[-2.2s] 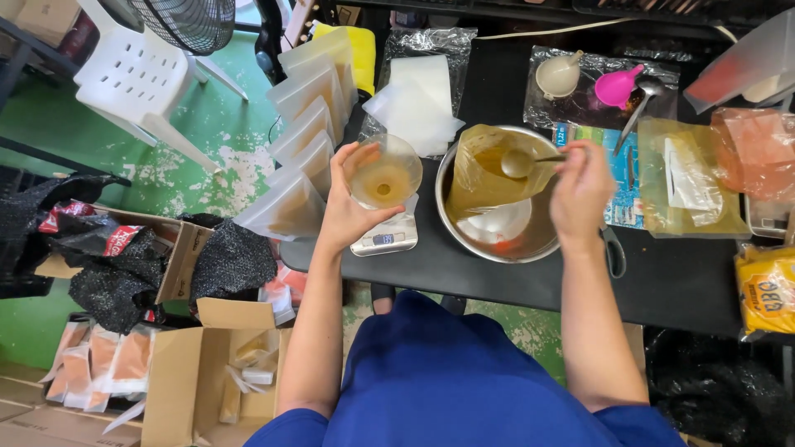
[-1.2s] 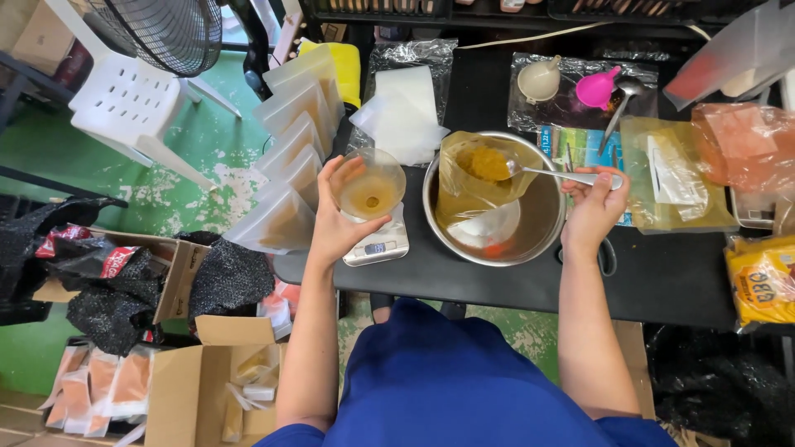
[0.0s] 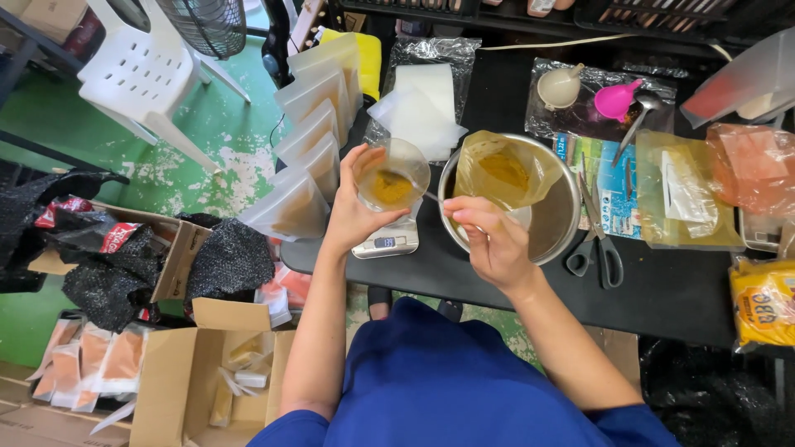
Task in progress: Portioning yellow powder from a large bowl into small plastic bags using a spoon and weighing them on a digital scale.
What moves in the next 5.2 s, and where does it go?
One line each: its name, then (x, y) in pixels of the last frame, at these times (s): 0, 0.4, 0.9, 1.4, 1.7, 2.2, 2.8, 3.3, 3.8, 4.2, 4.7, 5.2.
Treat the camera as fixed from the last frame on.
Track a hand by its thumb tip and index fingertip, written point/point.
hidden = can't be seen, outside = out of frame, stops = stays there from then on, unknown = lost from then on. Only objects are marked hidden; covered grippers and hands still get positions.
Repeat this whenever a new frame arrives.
metal spoon: (432, 197) (427, 198) (546, 170) (541, 177) (555, 185) (511, 172) (432, 182) (431, 181) (480, 188) (578, 173) (541, 177) (532, 176)
translucent plastic funnel: (393, 178) (393, 176) (378, 172) (413, 179) (502, 224) stops
small pouch of yellow powder: (400, 216) (400, 216) (397, 209) (391, 201) (388, 196) (395, 197) (399, 201) (400, 199) (391, 195) (385, 192) stops
left hand: (410, 212)/(365, 142) (411, 213)/(364, 142) (401, 207)/(349, 139) (438, 222)/(381, 142) (501, 257)/(484, 194) (388, 181)/(383, 163) (383, 194)/(385, 194) (386, 189)/(388, 191) (378, 182)/(381, 180) (373, 170)/(369, 161) (371, 181)/(373, 173) (368, 182)/(370, 174)
right hand: (461, 222)/(449, 215) (457, 223)/(446, 216) (595, 163)/(587, 159) (586, 173)/(577, 168) (611, 186)/(602, 180) (595, 159)/(587, 161) (449, 145)/(457, 145) (458, 155)/(461, 154) (557, 165)/(547, 159) (654, 181)/(640, 175) (583, 179)/(569, 175) (562, 165)/(561, 166)

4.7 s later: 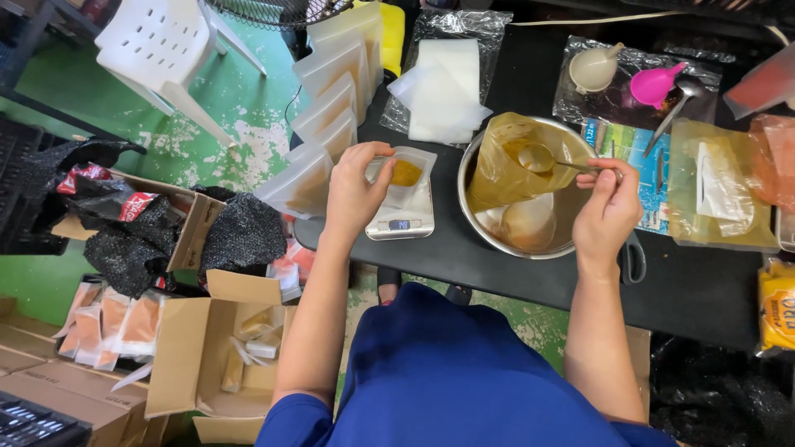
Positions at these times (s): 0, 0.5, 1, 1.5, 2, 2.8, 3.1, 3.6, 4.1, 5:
metal spoon: (569, 165) (559, 164) (554, 154) (584, 166) (496, 155) (607, 152) (558, 163) (558, 168) (558, 208) (558, 208)
small pouch of yellow powder: (405, 174) (404, 174) (402, 175) (401, 175) (400, 174) (404, 175) (409, 174) (400, 175) (396, 193) (374, 202)
left hand: (391, 163)/(393, 155) (388, 164)/(390, 155) (385, 165)/(387, 155) (378, 161)/(379, 157) (383, 158)/(386, 155) (388, 152)/(388, 139) (408, 160)/(411, 148) (354, 179)/(356, 138) (384, 191)/(389, 189) (346, 172)/(350, 169)
right hand: (617, 170)/(600, 165) (593, 154)/(592, 154) (585, 148)/(585, 151) (653, 179)/(644, 175) (584, 153)/(572, 143) (683, 168)/(675, 156) (605, 159)/(601, 158) (560, 159)/(572, 146) (378, 186)/(387, 187) (413, 187)/(420, 193)

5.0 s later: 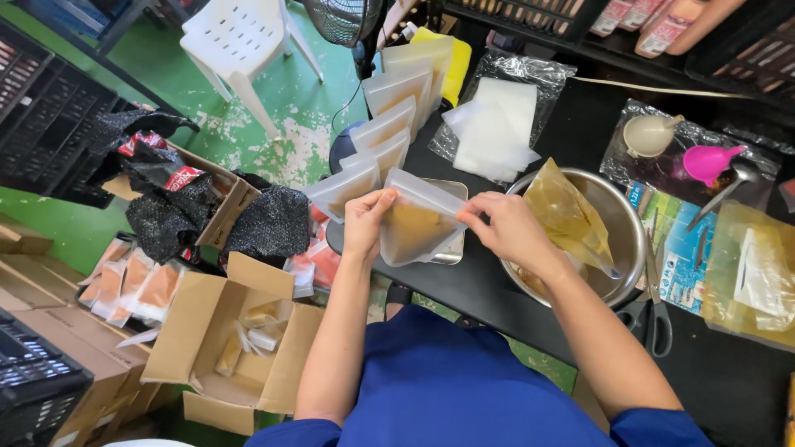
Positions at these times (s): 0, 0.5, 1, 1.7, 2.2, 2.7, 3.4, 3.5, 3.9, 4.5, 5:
small pouch of yellow powder: (417, 221) (357, 211) (371, 214) hidden hidden hidden hidden hidden hidden hidden hidden
thick bunch of filled pouches: (371, 151) (371, 151) (374, 180) (286, 316) (204, 366) (237, 331) (237, 331) (237, 331) (237, 331) hidden hidden
thin bunch of filled pouches: (414, 72) (414, 72) (414, 72) (414, 72) (414, 72) (414, 72) (425, 85) (423, 88) (398, 147) (218, 339) (214, 360)
left hand: (394, 188)/(399, 185) (343, 202)/(329, 194) (365, 185)/(360, 152) (263, 295)/(266, 296) (177, 357)/(166, 350) (353, 222)/(360, 211) (417, 107)/(408, 73) (417, 109)/(408, 77) (390, 140)/(386, 130) (200, 337)/(203, 336) (287, 282)/(287, 275)
right hand: (458, 215)/(464, 221) (385, 193)/(391, 193) (385, 170)/(388, 159) (282, 270)/(285, 268) (214, 336)/(188, 338) (359, 226)/(362, 226) (433, 108)/(440, 35) (427, 114)/(429, 56) (416, 130)/(400, 123) (213, 312)/(208, 311) (286, 287)/(280, 286)

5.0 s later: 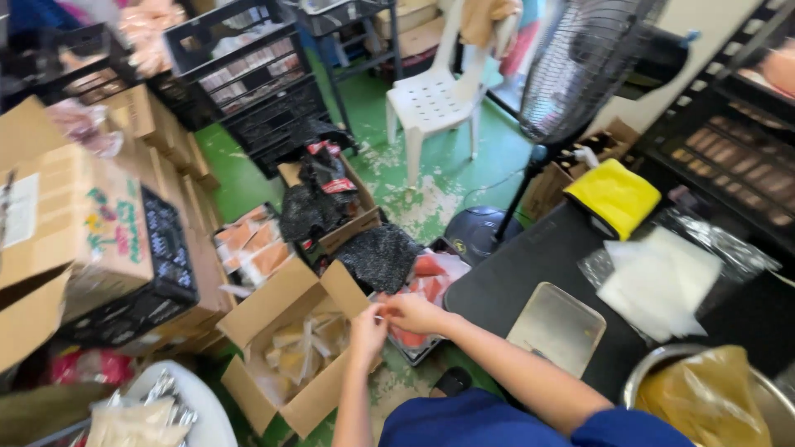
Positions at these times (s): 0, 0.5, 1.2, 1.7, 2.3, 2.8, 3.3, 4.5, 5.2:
frosted plastic pouch: (656, 288) (656, 288) (640, 306) (636, 350) (658, 353) (709, 359) (719, 369) (694, 376) (615, 372)
left hand: (387, 316)/(390, 309) (611, 342)/(595, 343) (624, 336)/(627, 335) (625, 371)/(632, 380) (627, 336)/(629, 329) (631, 303)/(636, 297) (646, 301)/(648, 288) (634, 308)/(626, 307) (616, 446)/(702, 424)
right hand: (389, 320)/(383, 316) (619, 368)/(618, 354) (667, 393)/(660, 384) (622, 369)/(605, 364) (648, 358)/(656, 367) (738, 419)/(771, 388) (735, 426)/(775, 395) (702, 425)/(737, 398) (632, 432)/(649, 407)

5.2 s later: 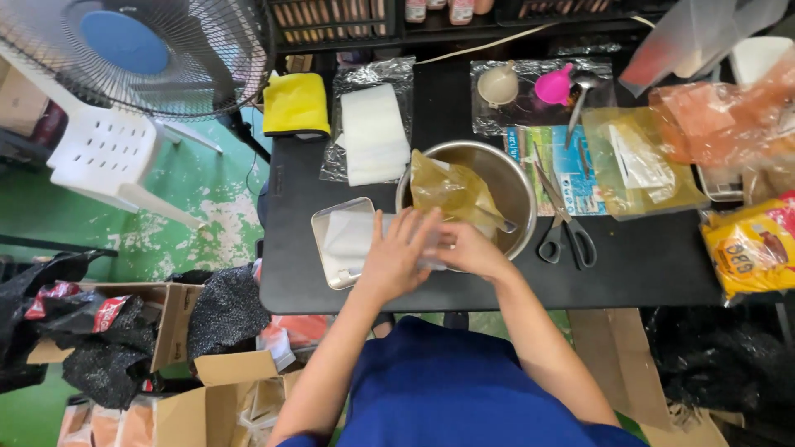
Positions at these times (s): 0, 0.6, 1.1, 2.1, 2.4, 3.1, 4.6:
metal spoon: (494, 220) (494, 220) (494, 220) (479, 197) (479, 194) (484, 175) (459, 192)
translucent plastic funnel: (471, 237) (474, 237) (468, 219) (397, 205) (391, 206) (386, 206) (405, 197)
large plastic bag of yellow powder: (451, 192) (451, 192) (451, 192) (445, 191) (436, 193) (421, 189) (421, 189)
frosted plastic pouch: (373, 238) (403, 233) (384, 233) (388, 245) (382, 246) (377, 245) (396, 234)
left hand: (426, 273)/(438, 212) (415, 260)/(393, 200) (405, 260)/(373, 196) (412, 250)/(366, 192) (408, 250)/(363, 195) (403, 251)/(359, 195) (422, 238)/(374, 190)
right hand: (420, 258)/(415, 232) (491, 235)/(491, 235) (462, 254)/(461, 255) (493, 207)/(496, 200) (492, 198)/(483, 191) (532, 172)/(520, 168) (498, 188)/(486, 187)

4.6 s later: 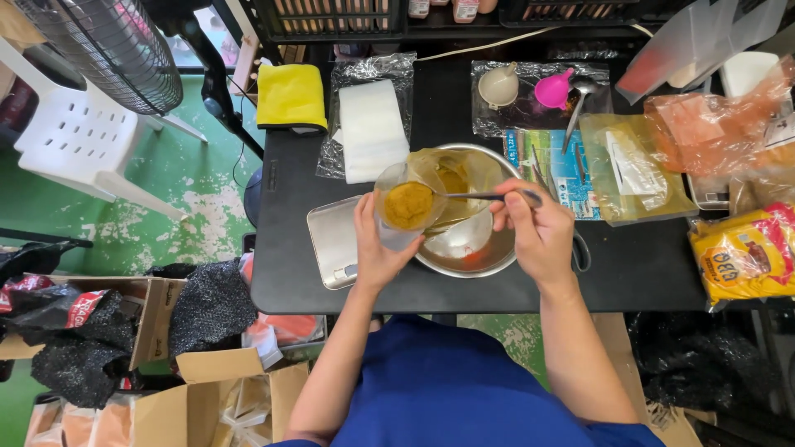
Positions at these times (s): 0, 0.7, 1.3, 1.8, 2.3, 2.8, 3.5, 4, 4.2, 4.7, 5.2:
metal spoon: (466, 195) (454, 217) (468, 192) (463, 189) (484, 165) (501, 174) (471, 190) (456, 213) (448, 209) (393, 203) (381, 215)
translucent plastic funnel: (409, 197) (406, 201) (392, 200) (387, 201) (385, 205) (399, 212) (407, 205) (400, 211) (394, 205) (338, 205) (341, 201)
frosted plastic pouch: (396, 235) (393, 238) (383, 237) (379, 238) (376, 243) (386, 248) (394, 243) (388, 247) (383, 242) (339, 238) (342, 236)
left hand: (422, 239)/(375, 189) (419, 234)/(371, 191) (407, 232)/(359, 194) (405, 236)/(354, 196) (402, 242)/(353, 203) (406, 256)/(367, 210) (419, 242)/(373, 197) (413, 241)/(366, 201) (407, 237)/(360, 197) (368, 233)/(280, 194) (364, 233)/(286, 170)
right hand: (507, 192)/(494, 190) (496, 220)/(483, 220) (467, 181)/(460, 174) (489, 170)/(477, 172) (533, 158)/(518, 154) (559, 164)/(546, 162) (536, 177)/(517, 173) (521, 196)/(500, 197) (499, 201)/(485, 202) (444, 203)/(433, 198) (423, 213)/(411, 211)

